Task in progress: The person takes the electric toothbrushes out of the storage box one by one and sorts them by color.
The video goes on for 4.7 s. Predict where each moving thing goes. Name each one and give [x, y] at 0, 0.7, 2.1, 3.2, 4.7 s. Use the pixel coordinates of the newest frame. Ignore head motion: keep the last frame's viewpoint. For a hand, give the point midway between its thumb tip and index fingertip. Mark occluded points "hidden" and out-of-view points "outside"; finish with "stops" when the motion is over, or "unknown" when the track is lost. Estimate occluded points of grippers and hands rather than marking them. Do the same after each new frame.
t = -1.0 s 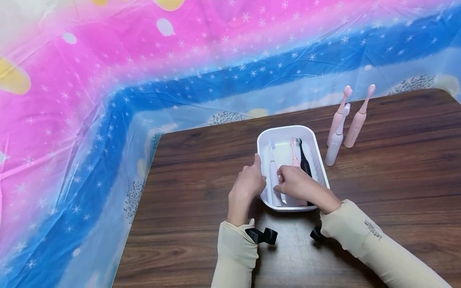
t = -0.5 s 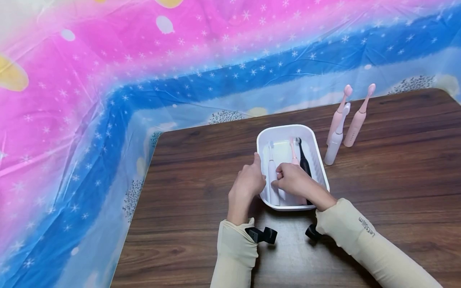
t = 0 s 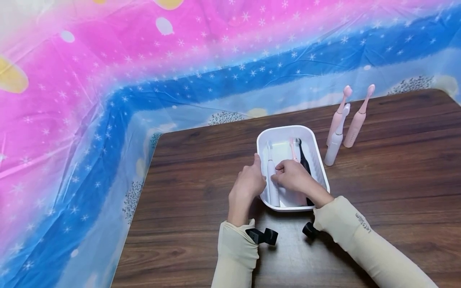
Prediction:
white electric toothbrush: [272, 175] [269, 173] [287, 149] [359, 123] [359, 133]
right hand: [268, 172] [264, 172] [281, 153] [345, 134] [349, 139]

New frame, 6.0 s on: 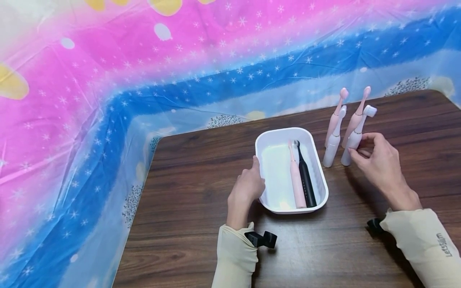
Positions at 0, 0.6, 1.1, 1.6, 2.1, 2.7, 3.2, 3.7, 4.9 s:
pink electric toothbrush: [295, 174] [295, 174] [295, 174] [295, 174] [295, 174] [295, 174] [292, 174] [279, 176] [271, 177]
right hand: [346, 144] [349, 148] [347, 153] [315, 161] [294, 164] [287, 166] [286, 170] [276, 174] [267, 183]

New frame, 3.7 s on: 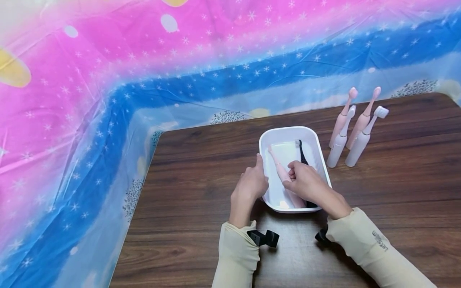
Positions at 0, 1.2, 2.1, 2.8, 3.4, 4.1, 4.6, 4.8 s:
pink electric toothbrush: [284, 175] [275, 176] [277, 175] [279, 168] [281, 161] [290, 155] [295, 153] [299, 151]
right hand: [280, 173] [271, 182] [272, 178] [274, 172] [277, 167] [285, 161] [291, 160] [294, 159]

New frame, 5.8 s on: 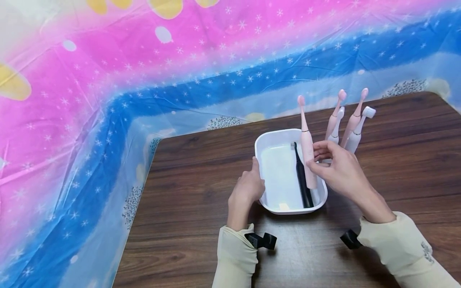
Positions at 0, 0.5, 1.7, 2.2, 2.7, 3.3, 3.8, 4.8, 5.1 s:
pink electric toothbrush: [308, 145] [317, 142] [334, 138] [341, 143] [341, 150] [337, 156] [337, 159] stops
right hand: [301, 154] [309, 151] [326, 150] [331, 153] [332, 159] [329, 163] [329, 166] [336, 170] [337, 170]

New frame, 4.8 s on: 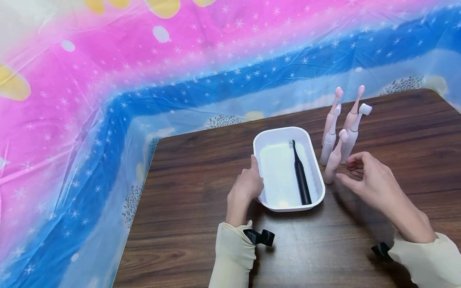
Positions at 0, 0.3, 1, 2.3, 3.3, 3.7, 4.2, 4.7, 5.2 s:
black electric toothbrush: [300, 172] [300, 172] [300, 172] [293, 172] [288, 172] [286, 171] [284, 164] [282, 158] [281, 154]
right hand: [334, 167] [334, 167] [299, 170] [288, 176] [284, 178] [283, 176] [280, 167] [278, 160] [278, 160]

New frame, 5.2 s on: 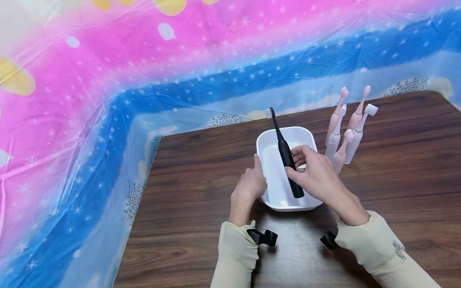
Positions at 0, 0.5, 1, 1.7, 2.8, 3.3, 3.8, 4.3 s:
black electric toothbrush: [285, 154] [292, 153] [304, 154] [328, 159] [366, 155] [364, 155] [362, 155] [361, 155]
right hand: [282, 160] [289, 161] [299, 164] [320, 169] [353, 162] [351, 161] stops

